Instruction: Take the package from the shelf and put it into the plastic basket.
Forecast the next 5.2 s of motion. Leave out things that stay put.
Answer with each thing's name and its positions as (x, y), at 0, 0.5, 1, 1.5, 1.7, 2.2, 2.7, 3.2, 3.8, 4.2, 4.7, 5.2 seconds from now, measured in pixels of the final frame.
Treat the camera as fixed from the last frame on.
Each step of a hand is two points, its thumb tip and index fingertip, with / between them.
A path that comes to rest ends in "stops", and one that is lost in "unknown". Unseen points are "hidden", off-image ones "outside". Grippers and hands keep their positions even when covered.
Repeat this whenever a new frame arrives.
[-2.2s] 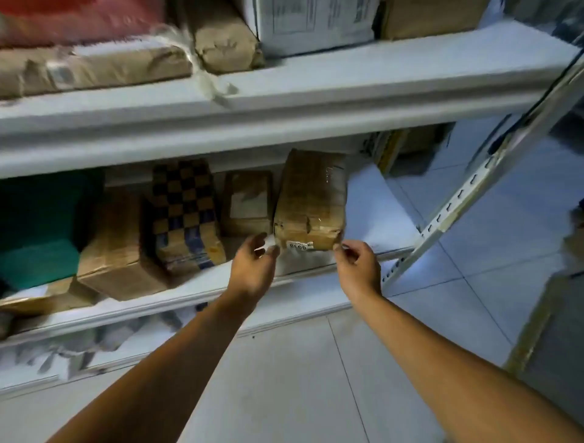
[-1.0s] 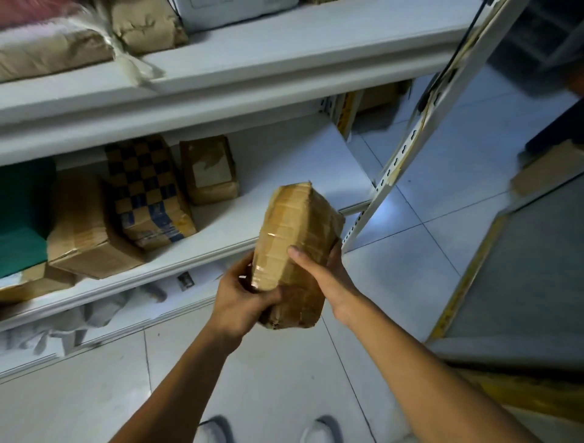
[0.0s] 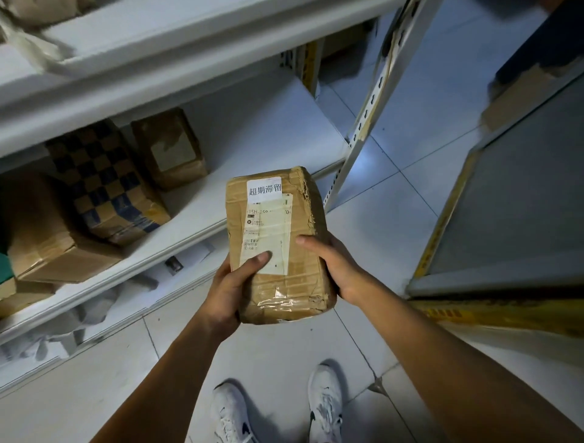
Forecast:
worn taped cardboard package: (278, 245) (334, 279) (388, 331) outside outside outside outside outside stops
left hand: (270, 260)/(266, 249) (317, 275)/(306, 254) (387, 316)/(371, 285) outside/(464, 432) outside outside outside outside outside outside outside (323, 284)/(325, 278)
right hand: (294, 240)/(293, 233) (363, 290)/(366, 267) (418, 350)/(416, 332) outside outside outside outside outside outside outside outside (342, 301)/(343, 297)

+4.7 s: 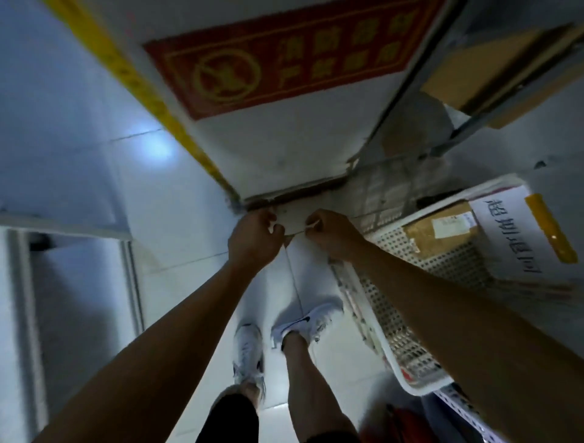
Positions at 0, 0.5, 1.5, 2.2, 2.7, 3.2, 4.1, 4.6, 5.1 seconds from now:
small taped cardboard box: outside outside outside outside (63, 311) (43, 328) (23, 377) outside outside
left hand: (280, 223)/(275, 216) (73, 320)/(80, 311) outside outside (94, 327)/(45, 300) (67, 362)/(28, 337) outside/(24, 391) outside unknown
right hand: (305, 232)/(307, 225) (103, 302)/(107, 297) outside (25, 338)/(41, 323) (114, 308)/(89, 262) (108, 324)/(94, 288) outside/(41, 345) outside outside/(15, 349)

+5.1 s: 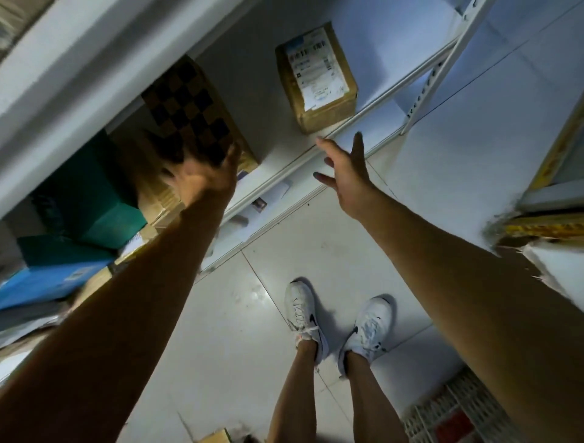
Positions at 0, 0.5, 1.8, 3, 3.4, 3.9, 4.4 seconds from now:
blue checkered cardboard box: (196, 114) (234, 133) (374, 238) outside outside outside outside
right hand: (314, 143)/(348, 134) (334, 233)/(337, 229) (407, 245)/(397, 227) outside outside outside outside

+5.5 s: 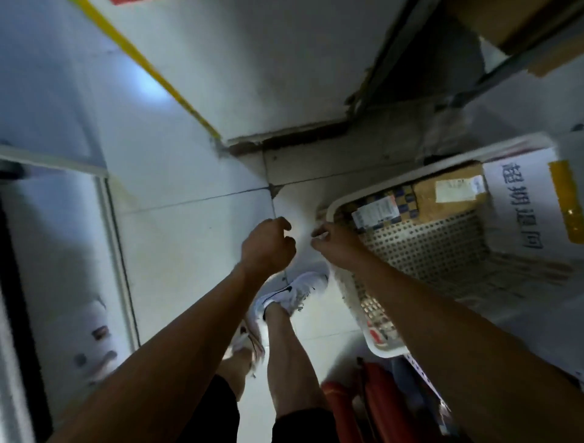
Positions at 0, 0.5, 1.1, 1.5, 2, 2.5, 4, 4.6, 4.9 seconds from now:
plain brown box with white label: outside outside outside outside outside outside (273, 237) (384, 238) (397, 231)
left hand: (289, 236)/(288, 224) (118, 319)/(122, 306) (17, 432)/(4, 429) outside outside outside (242, 242)/(241, 211) (378, 241)/(365, 218) (393, 223)/(386, 203)
right hand: (309, 242)/(312, 238) (130, 307)/(135, 300) (3, 414)/(8, 408) outside outside outside/(11, 407) (284, 247)/(288, 228) (405, 248)/(394, 240) (412, 244)/(404, 237)

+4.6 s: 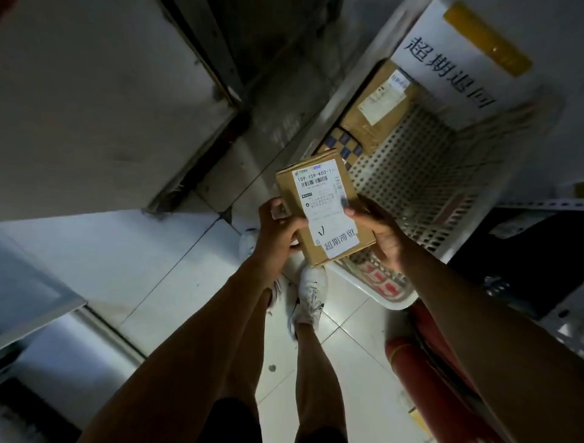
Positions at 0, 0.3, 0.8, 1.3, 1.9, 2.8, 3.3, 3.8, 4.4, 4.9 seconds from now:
plain brown box with white label: (326, 207) (339, 188) (397, 152) (423, 140) (422, 126) (423, 127) (423, 127) (423, 127) hidden hidden
left hand: (310, 223)/(292, 204) (322, 190)/(307, 173) (388, 145)/(379, 126) (407, 137)/(403, 127) (408, 126)/(409, 126) (391, 138)/(399, 129) (328, 201)/(329, 189) (215, 298)/(211, 288) outside outside
right hand: (341, 211)/(334, 205) (352, 198)/(348, 191) (412, 168)/(412, 161) (430, 152)/(438, 149) (420, 142)/(425, 143) (427, 151)/(432, 147) (369, 202)/(370, 197) (261, 286)/(260, 279) (130, 433)/(131, 428) outside

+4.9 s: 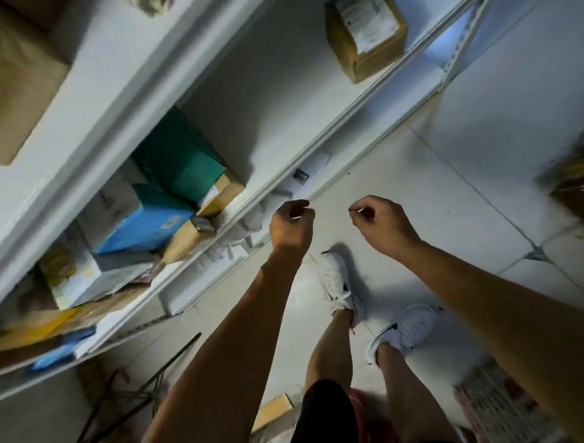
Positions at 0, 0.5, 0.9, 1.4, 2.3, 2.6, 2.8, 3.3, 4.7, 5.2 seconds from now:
teal box: (180, 157) (180, 157) (154, 132) (195, 164) (270, 185) (300, 193) (318, 192) (393, 212) outside outside
left hand: (309, 211)/(307, 203) (221, 192)/(199, 174) (218, 145)/(185, 124) (247, 192)/(204, 153) (254, 213)/(260, 188) (271, 230)/(289, 206) (286, 215)/(305, 214) (366, 236)/(364, 229) outside outside
right hand: (354, 215)/(351, 214) (278, 239)/(275, 237) (271, 243)/(268, 240) (252, 219)/(264, 191) (281, 222)/(303, 178) (298, 247)/(318, 190) (307, 255)/(338, 193) (382, 263)/(418, 213) outside outside

